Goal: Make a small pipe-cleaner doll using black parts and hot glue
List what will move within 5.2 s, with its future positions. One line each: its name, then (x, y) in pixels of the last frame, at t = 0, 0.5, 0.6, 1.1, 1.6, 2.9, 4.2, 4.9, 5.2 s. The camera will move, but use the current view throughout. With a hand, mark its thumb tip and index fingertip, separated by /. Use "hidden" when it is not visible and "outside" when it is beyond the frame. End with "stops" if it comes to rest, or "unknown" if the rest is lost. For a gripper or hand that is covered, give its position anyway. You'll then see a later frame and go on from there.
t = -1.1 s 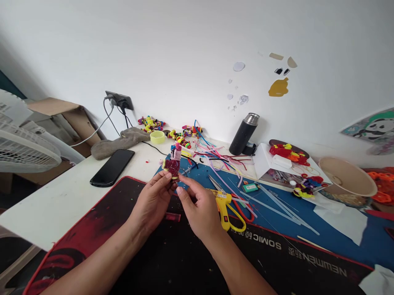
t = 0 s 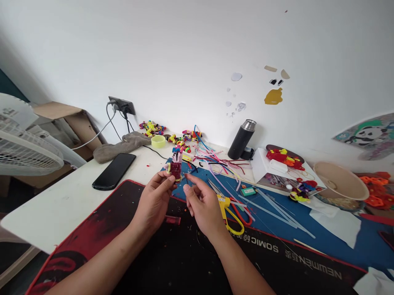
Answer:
small colourful pipe-cleaner doll: (175, 167) (191, 169) (192, 169) (195, 169) (213, 163) (197, 169) (199, 169) (197, 166) (199, 168)
left hand: (176, 177)/(170, 176) (192, 182)/(186, 180) (192, 183)/(187, 181) (188, 177)/(187, 175) (203, 173)/(204, 167) (196, 182)/(198, 173) (196, 177)/(197, 168) stops
right hand: (184, 183)/(183, 175) (191, 178)/(188, 177) (193, 176)/(189, 178) (197, 177)/(194, 182) (214, 170)/(212, 176) (200, 176)/(196, 175) (200, 175)/(199, 176) (208, 172)/(205, 170) (209, 171)/(205, 169)

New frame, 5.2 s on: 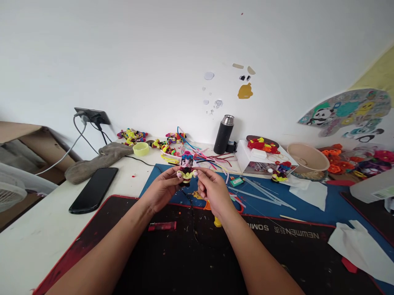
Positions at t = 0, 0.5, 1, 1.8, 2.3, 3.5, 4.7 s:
small colourful pipe-cleaner doll: (187, 169) (187, 170) (186, 170) (192, 176) (191, 176) (191, 173) (188, 169)
left hand: (185, 177)/(184, 169) (185, 178)/(183, 170) (185, 178)/(183, 169) (190, 186)/(189, 176) (189, 184)/(187, 174) (187, 179)/(186, 172) (185, 178)/(185, 171)
right hand: (196, 170)/(193, 169) (196, 171)/(192, 169) (199, 168)/(195, 169) (204, 164)/(203, 169) (205, 164)/(202, 169) (199, 168)/(197, 171) (202, 163)/(203, 156)

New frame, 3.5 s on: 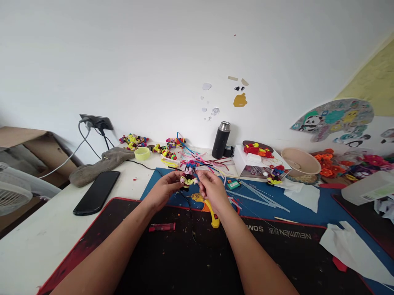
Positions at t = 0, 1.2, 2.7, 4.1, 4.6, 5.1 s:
small colourful pipe-cleaner doll: (189, 175) (189, 172) (244, 174) (261, 174) stops
right hand: (197, 171)/(195, 174) (200, 166)/(201, 160) (244, 171)/(245, 168) (264, 171)/(266, 167) (266, 167)/(264, 166) (216, 188)/(212, 188)

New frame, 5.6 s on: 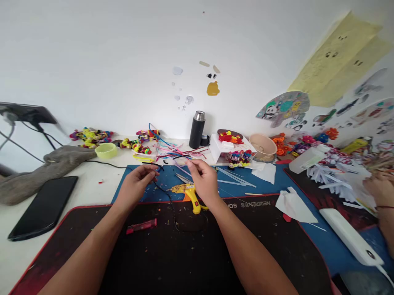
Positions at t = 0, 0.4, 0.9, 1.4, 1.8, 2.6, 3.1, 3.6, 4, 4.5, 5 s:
yellow hot glue gun: (190, 193) (190, 193) (190, 193) (188, 194) (186, 193) (198, 184) (228, 197) (232, 196) stops
scissors with red and yellow handles: (185, 179) (185, 179) (185, 179) (185, 179) (185, 179) (185, 179) (185, 179) (198, 189) (188, 192) (176, 185) (176, 185)
lilac pipe cleaner: (183, 166) (188, 166) (184, 170) (194, 179) stops
left hand: (160, 170)/(158, 168) (172, 187)/(174, 184) (159, 215)/(162, 207) (162, 182)/(159, 186) (158, 176)/(156, 178) (152, 170)/(152, 172) (165, 179)/(164, 182) (205, 209)/(211, 206) (194, 209)/(196, 205) (201, 196)/(202, 193) (201, 189)/(200, 188)
right hand: (189, 163)/(185, 165) (194, 167)/(191, 169) (190, 172)/(187, 175) (190, 205)/(195, 200) (188, 205)/(190, 201) (199, 195)/(203, 196) (229, 205)/(234, 211) (233, 205)/(237, 210) (232, 205)/(236, 211) (230, 206)/(233, 213) (227, 209)/(231, 215)

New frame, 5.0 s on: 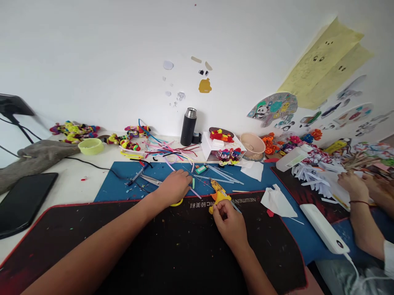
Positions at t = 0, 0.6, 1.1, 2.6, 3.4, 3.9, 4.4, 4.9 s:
bunch of red pipe cleaners: (179, 149) (179, 149) (179, 149) (179, 149) (179, 149) (171, 144) (166, 146) (163, 144)
left hand: (190, 186)/(189, 185) (194, 181)/(195, 181) (168, 169)/(171, 169) (161, 138)/(160, 141) (158, 157)/(159, 157) (157, 142)/(160, 144) (159, 151)/(162, 142) (150, 142)/(152, 144)

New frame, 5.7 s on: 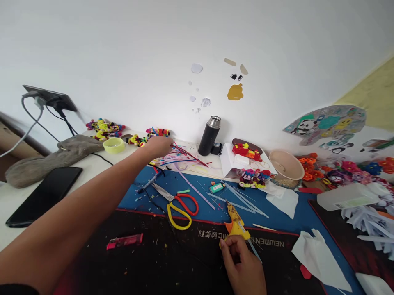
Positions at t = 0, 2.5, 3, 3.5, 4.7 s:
bunch of red pipe cleaners: (186, 153) (91, 177) (95, 177) (97, 182) hidden
left hand: (171, 149)/(170, 148) (84, 193)/(74, 205) (81, 182)/(82, 185) (87, 184)/(86, 188) (147, 158)/(150, 159)

